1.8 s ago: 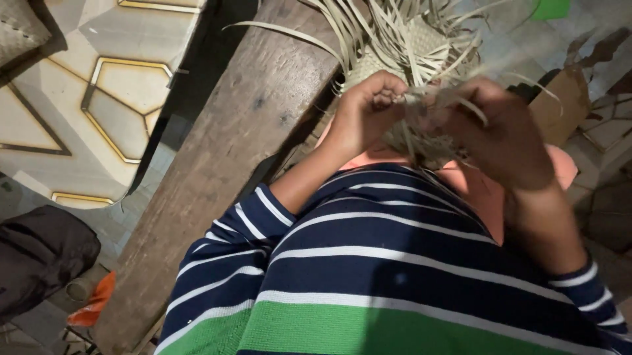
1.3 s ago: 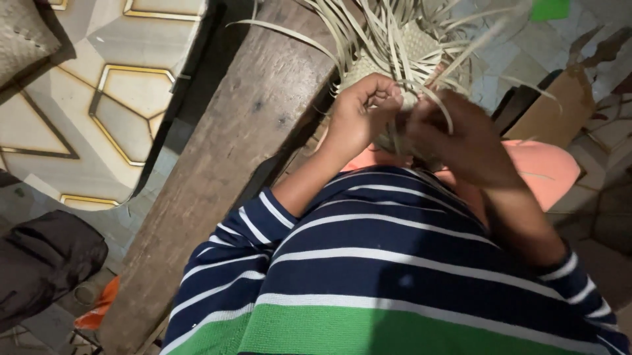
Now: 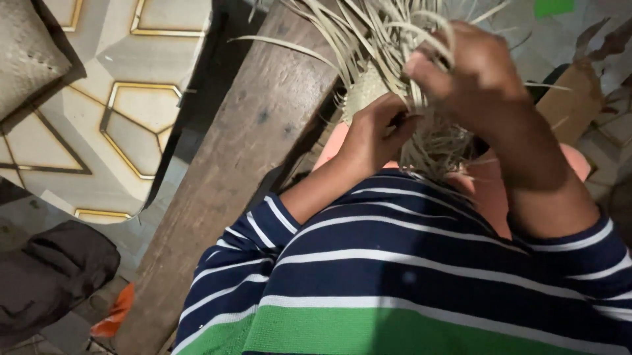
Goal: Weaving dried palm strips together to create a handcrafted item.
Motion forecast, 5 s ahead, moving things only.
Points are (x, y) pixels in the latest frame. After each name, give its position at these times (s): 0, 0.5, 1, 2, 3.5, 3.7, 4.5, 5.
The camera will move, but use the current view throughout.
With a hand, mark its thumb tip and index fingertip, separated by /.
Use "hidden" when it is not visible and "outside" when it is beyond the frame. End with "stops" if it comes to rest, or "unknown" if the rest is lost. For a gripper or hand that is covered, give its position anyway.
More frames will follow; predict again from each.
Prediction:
partly woven palm-strip basket: (400, 99) (405, 94) (408, 94) (411, 88) (406, 94) (404, 90) (388, 100) (394, 99)
left hand: (417, 119)/(417, 117) (419, 112)/(421, 103) (415, 111)/(414, 116) (407, 107)/(404, 103) (412, 113)/(419, 106) (400, 112)/(401, 105) (404, 129)/(402, 118) (404, 125)/(402, 107)
right hand: (412, 64)/(419, 63) (434, 70)/(434, 71) (441, 130)/(455, 125) (427, 140)/(422, 143) (417, 137)/(419, 134) (401, 141)/(413, 135) (388, 110)/(397, 102) (418, 109)/(424, 99)

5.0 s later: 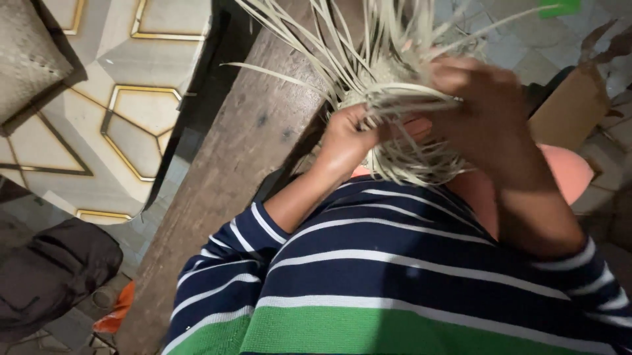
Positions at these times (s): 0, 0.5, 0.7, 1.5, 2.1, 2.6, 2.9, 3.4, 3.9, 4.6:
partly woven palm-strip basket: (393, 104) (402, 108) (398, 105) (392, 106) (383, 105) (401, 100) (398, 100) (373, 103) (369, 107) (369, 108)
left hand: (403, 130)/(402, 111) (391, 123)/(388, 126) (394, 117)/(396, 118) (389, 111)/(398, 105) (391, 126)/(381, 119) (400, 108)/(403, 104) (397, 96)/(396, 88) (274, 11)/(276, 11) (352, 132)/(337, 117) (363, 107)/(364, 105)
right hand: (418, 114)/(423, 104) (450, 144)/(461, 131) (407, 138)/(403, 125) (409, 96)/(410, 88) (385, 115)/(372, 77) (410, 111)/(408, 99) (611, 74)/(581, 57) (382, 162)/(392, 167) (362, 163)/(381, 164) (371, 125)/(371, 110)

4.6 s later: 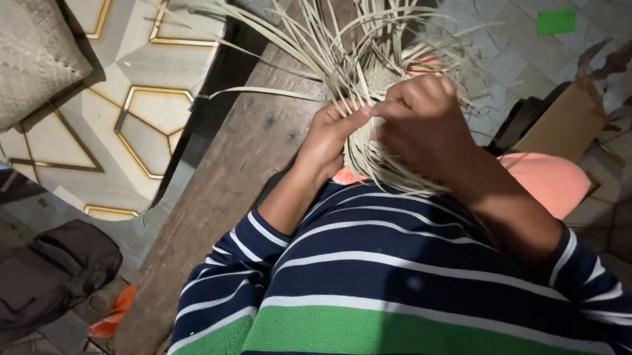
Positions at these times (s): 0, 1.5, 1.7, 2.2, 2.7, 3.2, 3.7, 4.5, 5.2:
partly woven palm-strip basket: (375, 110) (372, 121) (372, 121) (374, 120) (376, 120) (377, 122) (376, 120) (375, 117) (375, 123)
left hand: (370, 109)/(371, 108) (372, 131)/(378, 122) (371, 132)/(374, 124) (367, 128)/(374, 116) (375, 131)/(380, 121) (377, 136)/(377, 130) (376, 133)/(378, 117) (376, 132)/(373, 114) (383, 137)/(378, 133)
right hand: (377, 127)/(378, 112) (372, 105)/(378, 111) (366, 103)/(376, 102) (371, 109)/(374, 106) (378, 106)/(383, 106) (377, 106)/(374, 103) (374, 102)/(381, 87) (391, 109)/(385, 95) (377, 94)/(373, 93)

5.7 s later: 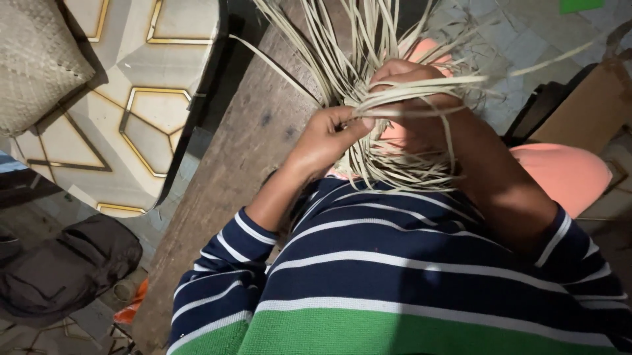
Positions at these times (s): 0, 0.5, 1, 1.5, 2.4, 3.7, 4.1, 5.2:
left hand: (373, 122)/(372, 131) (369, 123)/(369, 126) (363, 121)/(375, 119) (367, 138)/(371, 127) (364, 140)/(368, 132) (371, 112)/(369, 106) (367, 103)/(367, 98) (395, 112)/(387, 116)
right hand: (363, 114)/(369, 96) (360, 113)/(371, 103) (363, 111)/(374, 112) (363, 110)/(371, 110) (364, 112)/(374, 112) (390, 132)/(403, 121) (382, 126)/(402, 111) (385, 110)/(382, 108)

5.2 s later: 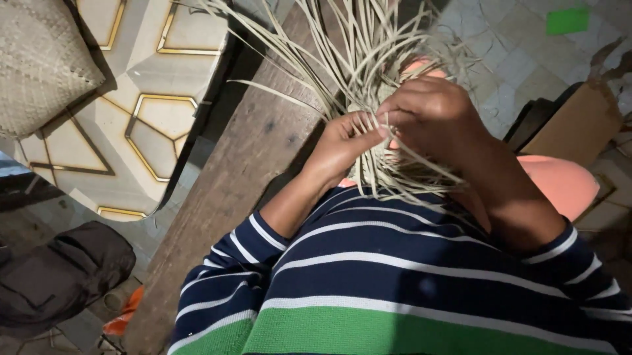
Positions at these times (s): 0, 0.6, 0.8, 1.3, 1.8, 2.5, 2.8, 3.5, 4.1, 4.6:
partly woven palm-strip basket: (377, 122) (382, 115) (383, 110) (414, 61) (435, 76) (418, 81) (422, 73) (406, 80) (393, 84) (401, 82)
left hand: (393, 121)/(385, 125) (394, 117)/(386, 116) (387, 116)/(383, 111) (428, 74)/(423, 61) (438, 75)/(434, 66) (434, 63)/(428, 43) (427, 71)/(434, 49) (397, 102)/(406, 88) (317, 28)/(324, 18) (427, 53)/(434, 46)
right hand: (382, 119)/(380, 117) (404, 160)/(403, 160) (415, 156)/(405, 150) (406, 146)/(418, 134) (455, 98)/(461, 82) (416, 55)/(427, 56) (344, 132)/(318, 117) (415, 75)/(419, 67) (423, 72)/(421, 79) (431, 58)/(436, 71)

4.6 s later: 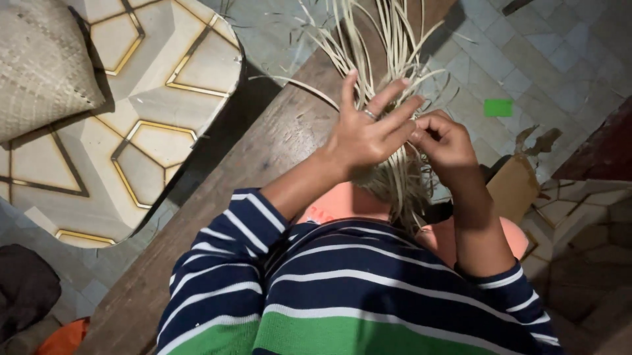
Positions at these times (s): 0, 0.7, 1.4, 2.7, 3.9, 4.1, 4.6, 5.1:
partly woven palm-strip basket: (387, 143) (379, 147) (371, 149) (392, 153) (382, 171) (381, 172) (384, 170) (422, 127)
left hand: (410, 125)/(416, 121) (241, 9)/outside (347, 135)/(349, 137) (390, 160)/(390, 166) (381, 177)/(371, 184) (383, 180)/(367, 186) (376, 178)/(371, 187) (422, 153)/(415, 157)
right hand: (410, 128)/(414, 138) (406, 144)/(404, 145) (399, 145)/(400, 141) (410, 159)/(406, 172) (395, 165)/(397, 174) (392, 176)/(398, 183) (398, 169)/(410, 171) (418, 156)/(435, 168)

